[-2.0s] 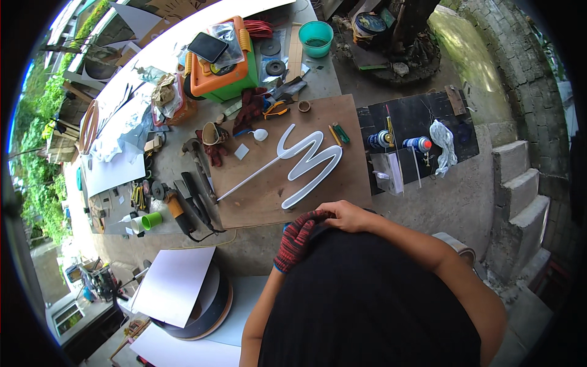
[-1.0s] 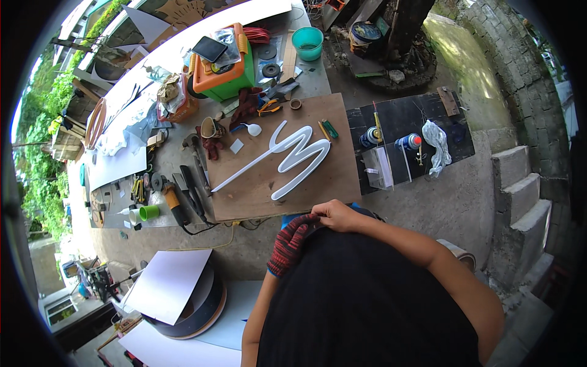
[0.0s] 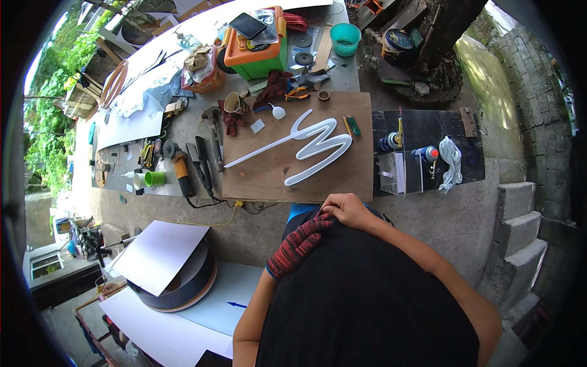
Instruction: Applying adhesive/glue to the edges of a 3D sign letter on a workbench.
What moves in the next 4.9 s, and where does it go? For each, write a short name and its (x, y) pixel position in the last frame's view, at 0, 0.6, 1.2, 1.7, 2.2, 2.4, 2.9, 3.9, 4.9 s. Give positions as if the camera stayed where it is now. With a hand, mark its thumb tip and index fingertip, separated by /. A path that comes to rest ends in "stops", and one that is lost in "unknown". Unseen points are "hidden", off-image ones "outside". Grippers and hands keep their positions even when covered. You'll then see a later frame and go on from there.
left hand: (319, 236)/(330, 221) (316, 233)/(324, 217) (318, 234)/(325, 215) (315, 233)/(322, 215) (312, 232)/(320, 215) (312, 232)/(321, 215) (313, 238)/(324, 221) (313, 241)/(322, 222) (317, 251)/(326, 226)

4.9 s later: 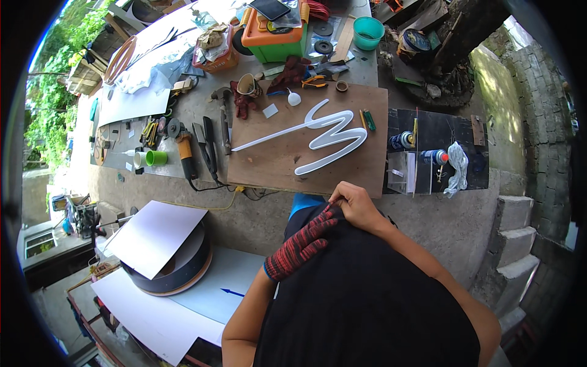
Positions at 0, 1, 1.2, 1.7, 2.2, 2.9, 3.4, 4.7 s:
red and black knit glove: (300, 247) (287, 252) (299, 234) (221, 151) (243, 125) (255, 127) stops
short yellow pencil: (363, 120) (363, 120) (363, 120) (363, 120) (363, 120) (363, 121) (350, 91) (315, 107)
left hand: (326, 245)/(337, 220) (306, 253)/(320, 223) (279, 257)/(290, 240) (219, 149)/(223, 149) (238, 128)/(231, 125) (310, 131)/(311, 130) (314, 134)/(312, 131) (316, 139)/(315, 132)
right hand: (337, 200)/(335, 200) (337, 200)/(335, 200) (340, 193)/(338, 192) (355, 139)/(356, 138) (374, 141)/(378, 140) (372, 138)/(376, 138) (364, 108)/(367, 107) (328, 126)/(326, 123)

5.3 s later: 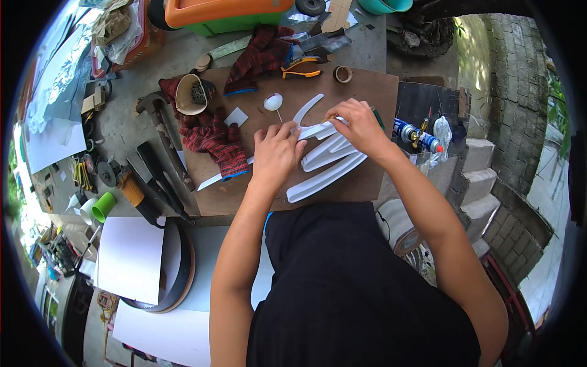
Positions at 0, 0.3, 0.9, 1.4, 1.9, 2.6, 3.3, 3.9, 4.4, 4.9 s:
short yellow pencil: (334, 119) (347, 112) (342, 113) (320, 115) (324, 114) (339, 100) (332, 108) (322, 123) (342, 96) (373, 120)
left hand: (304, 143)/(297, 129) (304, 143)/(298, 130) (303, 142)/(299, 131) (304, 143)/(299, 131) (304, 143)/(299, 131) (301, 128)/(309, 117) (285, 130)/(298, 117) (286, 130)/(298, 116) (283, 133)/(299, 116) (254, 162)/(258, 150)
right hand: (333, 122)/(330, 118) (347, 117)/(345, 113) (342, 119)/(339, 115) (320, 120)/(318, 115) (326, 119)/(322, 112) (338, 106)/(335, 100) (330, 114)/(328, 105) (317, 128)/(313, 124) (340, 103)/(337, 97) (370, 118)/(369, 113)

